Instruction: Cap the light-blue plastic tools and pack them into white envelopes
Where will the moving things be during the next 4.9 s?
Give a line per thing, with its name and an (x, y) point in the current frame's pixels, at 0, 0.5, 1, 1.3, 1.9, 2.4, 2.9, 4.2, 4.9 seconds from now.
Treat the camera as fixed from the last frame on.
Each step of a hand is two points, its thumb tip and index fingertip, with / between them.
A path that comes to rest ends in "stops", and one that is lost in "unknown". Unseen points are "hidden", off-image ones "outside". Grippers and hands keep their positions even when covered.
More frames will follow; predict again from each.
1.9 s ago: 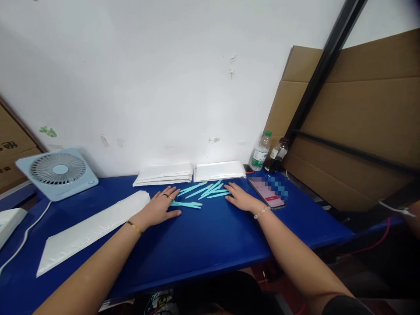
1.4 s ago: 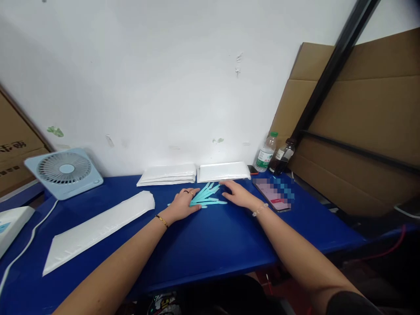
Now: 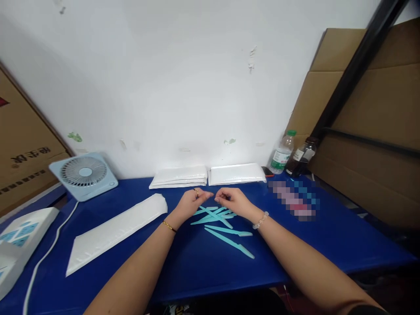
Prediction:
left hand: (211, 193)/(210, 201) (186, 176)/(192, 176) (197, 193)/(194, 188) (206, 205)/(203, 205) (204, 199)/(206, 194) (204, 201)/(201, 201) (210, 206)/(208, 203) (209, 202)/(207, 203) (197, 195)/(196, 198)
right hand: (216, 199)/(217, 202) (211, 196)/(209, 202) (224, 194)/(223, 195) (214, 206)/(217, 206) (235, 193)/(233, 191) (224, 200)/(224, 202) (228, 207)/(228, 204) (227, 198)/(229, 198) (231, 192)/(231, 194)

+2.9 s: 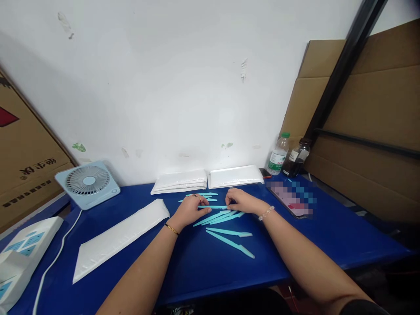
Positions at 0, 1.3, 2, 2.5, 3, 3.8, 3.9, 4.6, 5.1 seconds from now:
light-blue plastic tool: (229, 232) (229, 232) (229, 232) (229, 232) (229, 232) (229, 232) (229, 232) (215, 204) hidden
light-blue plastic tool: hidden (228, 220) (228, 220) (228, 220) (228, 222) (204, 205) hidden hidden hidden
left hand: (211, 209)/(209, 206) (209, 205)/(208, 206) (197, 199)/(197, 201) (214, 211)/(212, 213) (204, 204)/(204, 200) (208, 207)/(207, 204) (219, 222)/(216, 218) (206, 204)/(203, 207) (223, 238)/(219, 234)
right hand: (228, 209)/(228, 207) (227, 200)/(228, 201) (231, 194)/(230, 196) (227, 209)/(229, 208) (247, 225)/(243, 216) (239, 193)/(236, 191) (239, 193)/(237, 193) (231, 202)/(237, 208) (237, 193)/(235, 194)

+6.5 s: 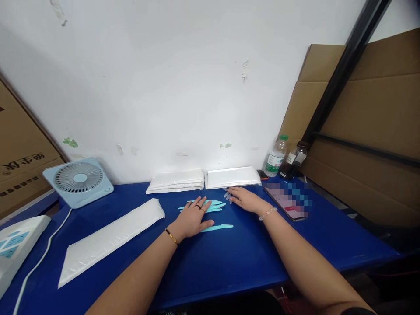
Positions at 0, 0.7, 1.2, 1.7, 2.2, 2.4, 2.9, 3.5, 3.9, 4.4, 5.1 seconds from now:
light-blue plastic tool: hidden hidden (206, 203) (202, 197) (204, 194) stops
light-blue plastic tool: hidden hidden hidden hidden (208, 210) (207, 205) (209, 207) (204, 198) (204, 198) (204, 198) hidden
light-blue plastic tool: hidden hidden hidden hidden hidden hidden hidden (203, 214) (204, 205) (204, 204) (204, 199)
left hand: (214, 223)/(212, 203) (201, 210)/(200, 213) (198, 205)/(197, 208) (196, 201)/(195, 197) (200, 209)/(200, 212) (199, 204)/(198, 208) (202, 205)/(201, 209) (200, 214)/(198, 216) (200, 204)/(199, 207) (200, 203)/(198, 206) (197, 200)/(197, 203)
right hand: (231, 199)/(225, 190) (228, 196)/(228, 198) (229, 197)/(228, 199) (228, 197)/(226, 199) (226, 200)/(227, 201) (224, 202)/(226, 204) (219, 205)/(220, 206) (224, 199)/(223, 198) (226, 195)/(222, 197) (221, 200)/(222, 201) (228, 200)/(224, 200)

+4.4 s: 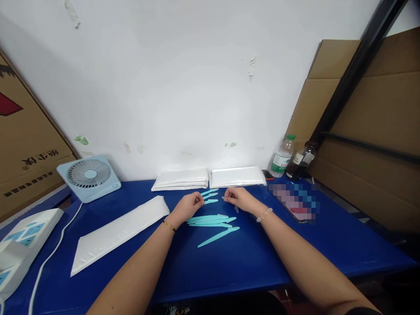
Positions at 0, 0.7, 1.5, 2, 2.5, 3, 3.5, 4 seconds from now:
light-blue plastic tool: hidden hidden hidden (213, 218) (210, 202) (205, 201) hidden hidden
light-blue plastic tool: hidden hidden hidden hidden hidden (209, 218) (211, 205) (213, 197)
left hand: (204, 202)/(202, 204) (201, 199)/(201, 201) (210, 215)/(209, 211) (209, 219)/(206, 218) (206, 205)/(202, 206) (204, 203)/(202, 198) (207, 208)/(204, 210) (206, 199)/(200, 202)
right hand: (225, 199)/(226, 200) (232, 199)/(228, 199) (238, 206)/(236, 205) (232, 200)/(232, 200) (231, 198)/(230, 199) (234, 200)/(231, 200) (236, 202)/(236, 204) (231, 195)/(231, 196)

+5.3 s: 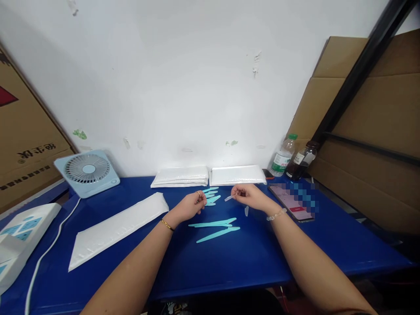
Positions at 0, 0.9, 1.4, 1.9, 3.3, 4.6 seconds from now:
small clear plastic cap: (228, 199) (225, 196) (221, 219) (221, 219) hidden hidden
right hand: (234, 197)/(233, 198) (228, 193)/(229, 194) (230, 201)/(229, 201) (223, 220)/(221, 217) (234, 199)/(232, 197) (237, 186)/(236, 186)

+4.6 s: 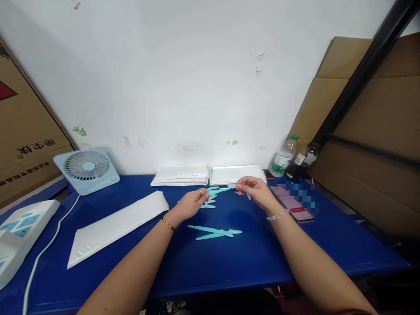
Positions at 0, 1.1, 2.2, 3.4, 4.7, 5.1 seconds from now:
light-blue plastic tool: (219, 234) (219, 234) (219, 234) (219, 234) (217, 198) (217, 199)
left hand: (209, 194)/(206, 202) (213, 223)/(212, 214) (211, 202)/(207, 204) (211, 200)/(206, 202) (207, 202)/(204, 204) (207, 202)/(205, 204)
right hand: (238, 186)/(237, 186) (247, 195)/(249, 197) (226, 191)/(228, 197) (226, 192)/(227, 198) (235, 195)/(231, 193) (231, 196)/(230, 195)

